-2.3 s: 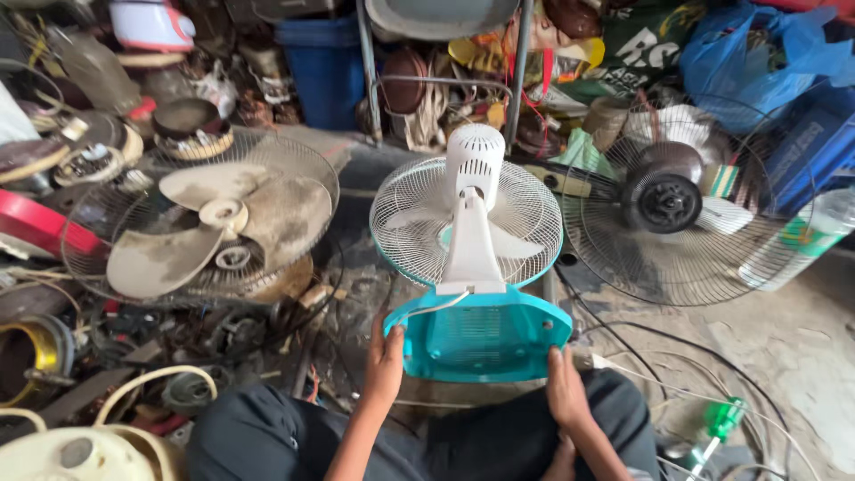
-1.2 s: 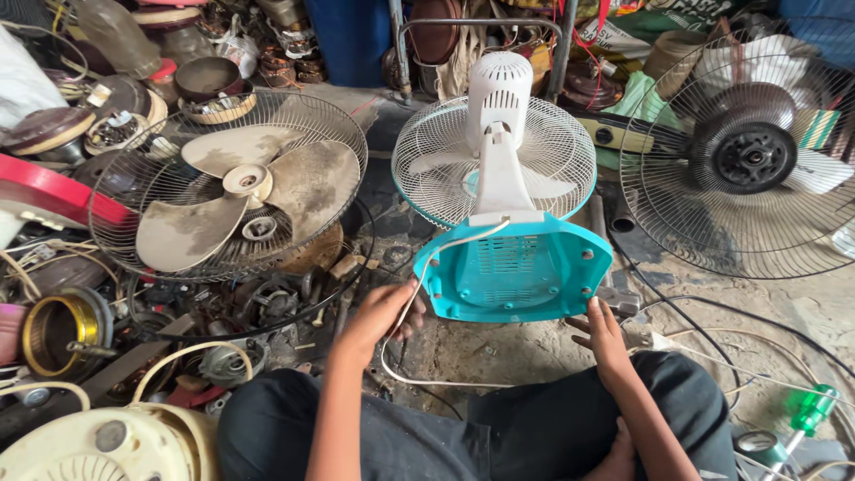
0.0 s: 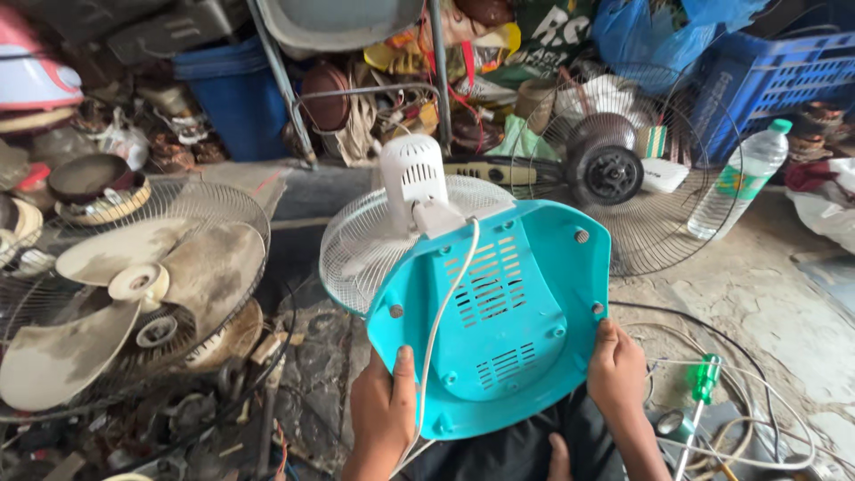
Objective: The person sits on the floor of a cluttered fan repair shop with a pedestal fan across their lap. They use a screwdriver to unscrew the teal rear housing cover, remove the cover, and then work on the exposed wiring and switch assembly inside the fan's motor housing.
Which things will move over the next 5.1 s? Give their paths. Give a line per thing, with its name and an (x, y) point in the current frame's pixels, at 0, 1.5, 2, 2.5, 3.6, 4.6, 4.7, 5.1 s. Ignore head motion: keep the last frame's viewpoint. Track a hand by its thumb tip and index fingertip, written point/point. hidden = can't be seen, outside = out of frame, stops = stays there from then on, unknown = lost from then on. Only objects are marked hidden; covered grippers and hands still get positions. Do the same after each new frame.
white fan with teal base: (457, 274) (466, 299) (478, 283) (481, 292) (483, 294) (482, 303) stops
green-handled screwdriver with orange shaft: hidden hidden hidden (612, 357) (588, 396) outside outside outside
left hand: (404, 351)/(401, 333) (404, 393)/(410, 363) (493, 324)/(468, 294) (504, 306)/(502, 273) (483, 242)/(484, 276) (470, 272)/(461, 290) (467, 282)/(453, 296) (460, 294)/(435, 305)

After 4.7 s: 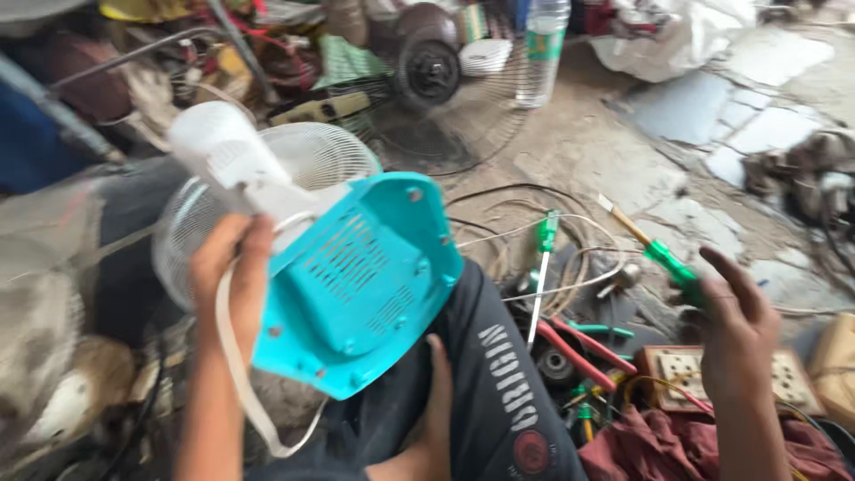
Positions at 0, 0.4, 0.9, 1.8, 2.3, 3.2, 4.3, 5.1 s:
white fan with teal base: (310, 240) (298, 238) (296, 236) (297, 255) (297, 255) (297, 255) (298, 250) (305, 237)
green-handled screwdriver with orange shaft: (657, 251) (612, 314) (610, 311) outside outside (419, 476) (426, 354) (446, 292)
left hand: (266, 225)/(270, 243) (259, 239)/(248, 260) (241, 261)/(233, 294) (423, 371)/(513, 396) (423, 356)/(519, 377) outside (308, 286)/(279, 220) (356, 204)/(343, 186)
right hand: (695, 291)/(697, 260) (643, 333)/(643, 309) (642, 316)/(649, 293) unknown

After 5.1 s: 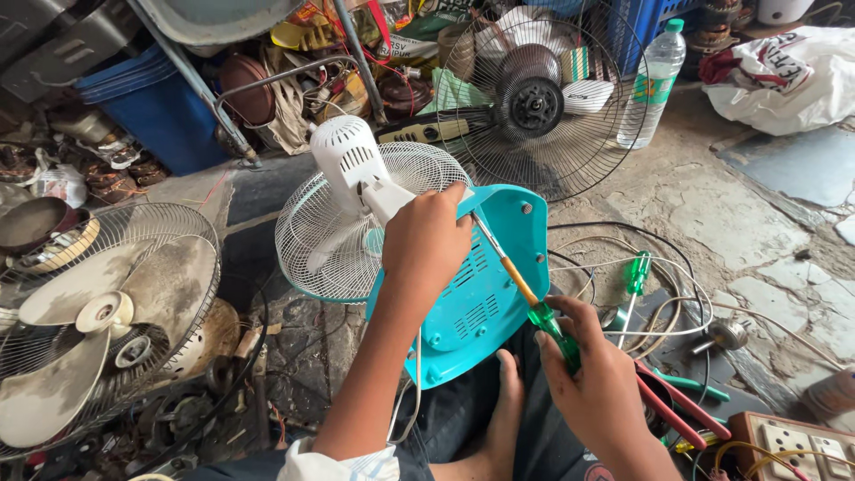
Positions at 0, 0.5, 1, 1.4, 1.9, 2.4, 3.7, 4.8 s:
green-handled screwdriver with orange shaft: (538, 311) (549, 296) (573, 263) (575, 254) (563, 247) (569, 243) (576, 222) (588, 200)
left hand: (468, 219)/(458, 203) (471, 214)/(463, 195) (457, 233)/(459, 189) (462, 224)/(466, 201) (466, 224)/(470, 200) (470, 216)/(471, 191) (477, 187)/(478, 160) (481, 181)/(484, 156)
right hand: (541, 340)/(558, 298) (559, 327)/(555, 290) (641, 262)/(603, 255) (603, 271)/(597, 261) (584, 265)/(578, 251) (584, 281)/(572, 252) (586, 244)/(598, 227) (597, 227)/(593, 208)

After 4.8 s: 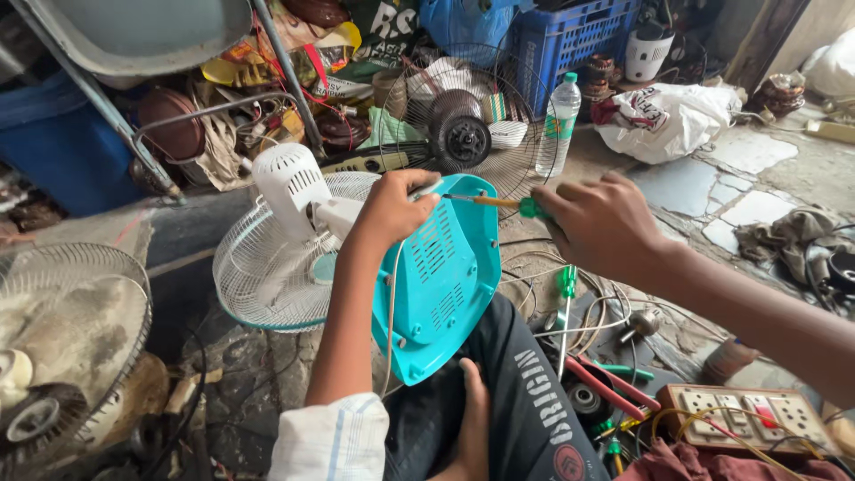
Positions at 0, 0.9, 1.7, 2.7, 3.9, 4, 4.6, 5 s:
green-handled screwdriver with orange shaft: (529, 207) (531, 208) (522, 218) (520, 228) (518, 225) (518, 224) (587, 213) (549, 246)
left hand: (434, 199)/(434, 178) (437, 198)/(436, 177) (437, 199)/(436, 178) (436, 214)/(452, 197) (430, 208)/(450, 196) (431, 205)/(450, 196) (437, 198)/(443, 193) (457, 192)/(435, 174)
right hand: (539, 229)/(533, 214) (541, 209)/(536, 213) (576, 217)/(585, 206) (545, 252)/(580, 203) (549, 237)/(558, 203) (543, 236)/(576, 189) (623, 237)/(627, 228) (593, 264)/(596, 244)

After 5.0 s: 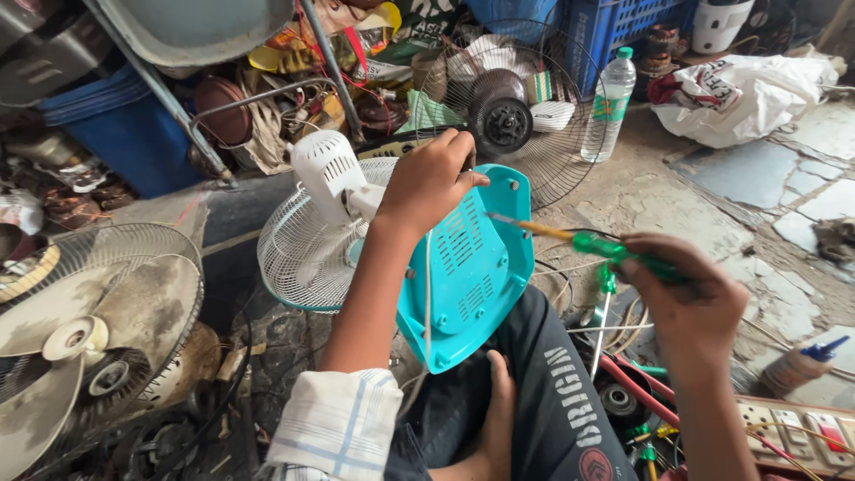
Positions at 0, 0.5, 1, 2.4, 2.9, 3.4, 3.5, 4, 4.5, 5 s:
white fan with teal base: (390, 243) (390, 244) (389, 244) (383, 249) (384, 249) (374, 245) (378, 242) (371, 245) (366, 248) (374, 244)
green-handled screwdriver with orange shaft: (583, 242) (523, 258) (523, 262) (515, 253) (514, 242) (560, 199) (563, 213) (547, 202) (528, 239) (526, 229)
left hand: (486, 181)/(464, 163) (480, 179)/(455, 172) (478, 178)/(456, 170) (478, 177)/(453, 167) (486, 170)/(464, 157) (479, 126)/(459, 132) (480, 126)/(461, 128) (444, 109)/(437, 116) (416, 104)/(408, 115) (382, 127)/(388, 113)
right hand: (631, 264)/(636, 242) (560, 284)/(564, 266) (564, 283)/(565, 264) (544, 247)/(542, 258) (555, 248)/(559, 238) (580, 206)/(576, 229) (584, 200)/(580, 225) (565, 178)/(579, 189) (544, 259)/(549, 258) (558, 245)/(556, 228)

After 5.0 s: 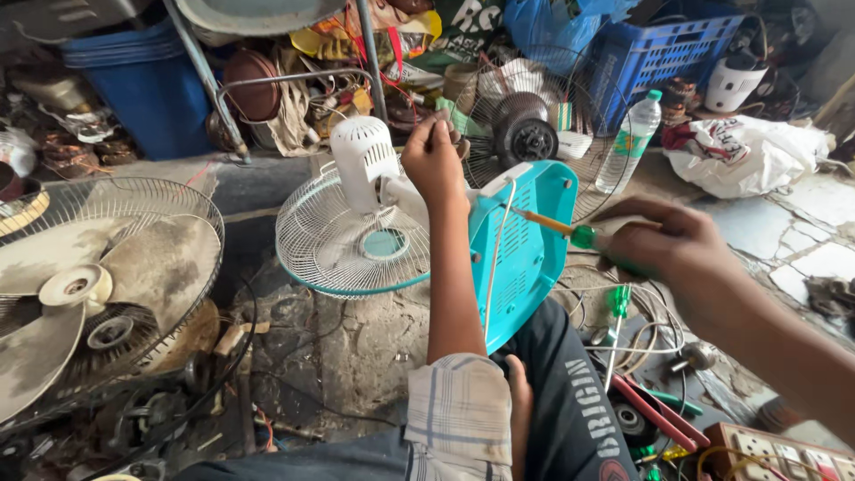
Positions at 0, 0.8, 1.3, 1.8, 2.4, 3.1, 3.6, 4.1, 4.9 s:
white fan with teal base: (427, 230) (410, 256) (414, 237) (446, 215) (428, 219) (435, 222) stops
green-handled screwdriver with orange shaft: (583, 235) (523, 296) (528, 277) (604, 219) (584, 226) (574, 236) (587, 213) stops
left hand: (440, 120)/(448, 107) (327, 340)/(321, 343) (425, 277)/(407, 235) (505, 208)/(479, 173) (488, 204)/(477, 182) (491, 204)/(472, 186) (499, 195)/(477, 177) stops
right hand: (615, 253)/(613, 237) (549, 320)/(530, 284) (549, 308)/(535, 265) (621, 222)/(606, 231) (623, 221)/(602, 214) (584, 258)/(569, 240) (732, 216)/(702, 204) (649, 220)/(686, 186) (650, 231)/(640, 220)

